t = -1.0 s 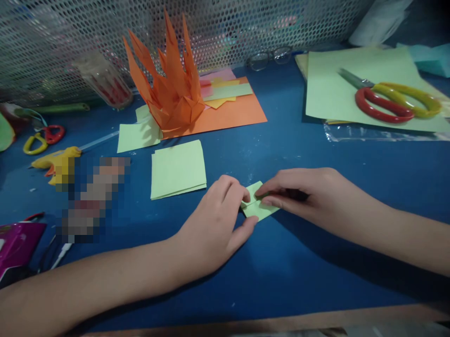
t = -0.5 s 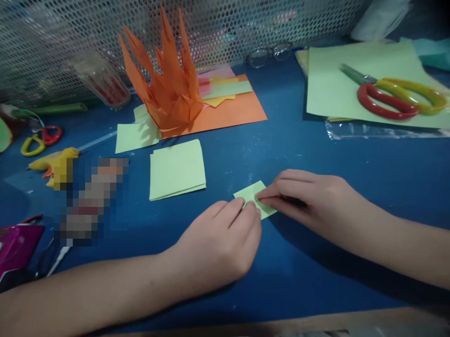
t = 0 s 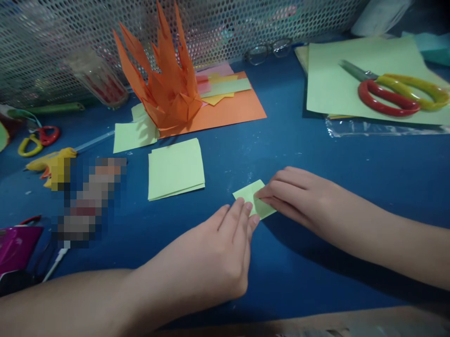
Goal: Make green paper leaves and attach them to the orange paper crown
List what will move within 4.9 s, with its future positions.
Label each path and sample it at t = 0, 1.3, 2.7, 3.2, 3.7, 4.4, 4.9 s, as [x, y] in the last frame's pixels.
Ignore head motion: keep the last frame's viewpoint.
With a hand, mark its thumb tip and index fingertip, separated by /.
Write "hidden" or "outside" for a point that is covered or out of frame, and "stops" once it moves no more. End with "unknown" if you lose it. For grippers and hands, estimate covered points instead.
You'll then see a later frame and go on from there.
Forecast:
small folded green paper: [255, 199] [261, 202] [261, 188] [259, 195] stops
left hand: [243, 244]/[256, 222] [236, 232]/[250, 230] [243, 222]/[253, 207] [243, 226]/[257, 207] [251, 230]/[264, 209] [251, 228]/[262, 207] [256, 242]/[263, 209]
right hand: [267, 199]/[262, 205] [278, 194]/[261, 200] [276, 202]/[281, 190] [297, 195]/[284, 204] [293, 196]/[277, 204] [295, 199]/[270, 207] [284, 187]/[262, 182]

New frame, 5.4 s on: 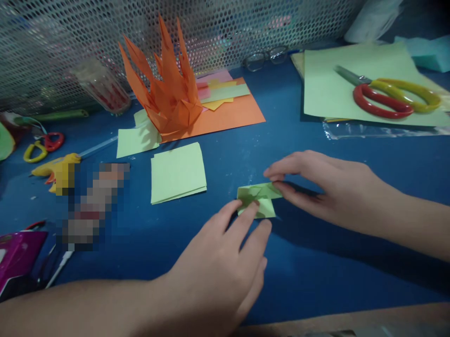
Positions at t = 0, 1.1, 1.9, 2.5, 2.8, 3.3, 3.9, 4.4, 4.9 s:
left hand: [269, 256]/[275, 225] [243, 187]/[243, 184] [247, 195]/[252, 198] [252, 198]/[251, 188] [244, 188]/[247, 188] [245, 191]/[240, 196] [247, 196]/[243, 193] [239, 190]/[245, 197] [236, 188]/[240, 195]
right hand: [281, 182]/[265, 178] [273, 202]/[264, 202] [275, 203]/[263, 199] [285, 201]/[267, 204] [290, 207]/[261, 205] [270, 207]/[262, 198] [290, 202]/[260, 202] [292, 203]/[262, 203] [292, 205]/[254, 200]

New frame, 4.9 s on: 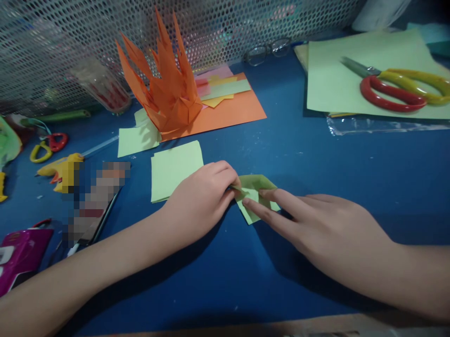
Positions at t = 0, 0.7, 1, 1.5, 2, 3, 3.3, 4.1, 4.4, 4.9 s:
left hand: [231, 188]/[235, 196] [229, 197]/[233, 205] [227, 202]/[234, 206] [215, 221]/[236, 198] [221, 216]/[233, 201] [224, 218]/[233, 199] [226, 217]/[232, 199] [234, 224]/[233, 214] [230, 226]/[230, 216] [231, 225]/[234, 210]
right hand: [286, 207]/[250, 201] [285, 204]/[264, 203] [285, 203]/[256, 200] [285, 204]/[256, 198] [286, 204]/[258, 200] [287, 203]/[259, 200] [284, 204]/[258, 201] [279, 208]/[253, 204] [276, 208]/[245, 205] [275, 208]/[251, 203]

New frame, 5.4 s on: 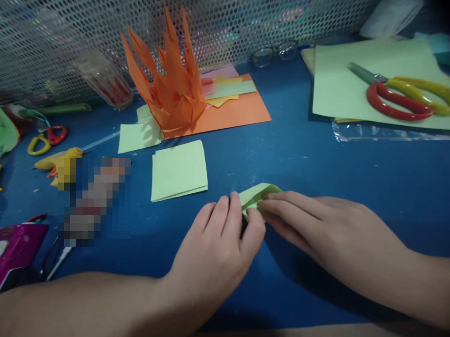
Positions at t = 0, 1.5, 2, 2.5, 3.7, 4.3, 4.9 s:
left hand: [247, 225]/[250, 210] [238, 226]/[247, 209] [238, 225]/[245, 207] [240, 233]/[246, 213] [235, 230]/[242, 203] [234, 224]/[254, 203] [239, 222]/[251, 203]
right hand: [278, 213]/[265, 211] [281, 192]/[262, 181] [283, 197]/[265, 186] [286, 203]/[263, 192] [290, 201]/[268, 193] [261, 207]/[260, 195] [271, 208]/[251, 198]

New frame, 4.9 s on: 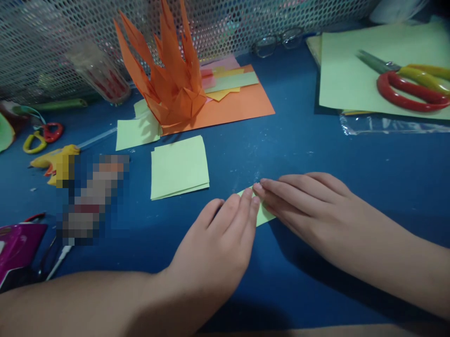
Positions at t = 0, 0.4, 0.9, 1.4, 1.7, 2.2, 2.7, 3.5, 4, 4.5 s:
small folded green paper: [260, 204] [264, 203] [263, 202] [265, 201] [266, 198] [263, 197] [265, 197] [268, 190] stops
left hand: [246, 225]/[258, 201] [240, 222]/[250, 202] [238, 226]/[241, 209] [238, 205]/[233, 204] [236, 206]/[254, 195] [243, 218]/[256, 203] [254, 224]/[246, 206] [260, 233]/[262, 202] [263, 233]/[264, 199] [264, 234]/[266, 202]
right hand: [282, 208]/[258, 196] [289, 204]/[271, 185] [297, 209]/[286, 188] [284, 198]/[284, 183] [289, 195]/[269, 174] [275, 225]/[255, 207] [277, 227]/[293, 219] [302, 198]/[282, 198] [315, 220]/[280, 219] [305, 222]/[280, 224]

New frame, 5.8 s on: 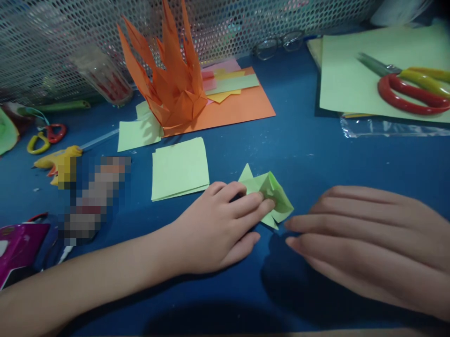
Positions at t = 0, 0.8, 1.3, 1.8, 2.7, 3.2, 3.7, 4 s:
small folded green paper: [265, 196] [262, 197] [263, 198] [266, 201] [259, 192] [269, 197] [275, 200] [272, 201]
left hand: [261, 235]/[272, 205] [264, 235]/[271, 210] [267, 240]/[270, 214] [266, 241]/[279, 214] [262, 251]/[259, 209] [276, 267]/[277, 223] [265, 212]/[265, 197] [257, 199]/[250, 195]

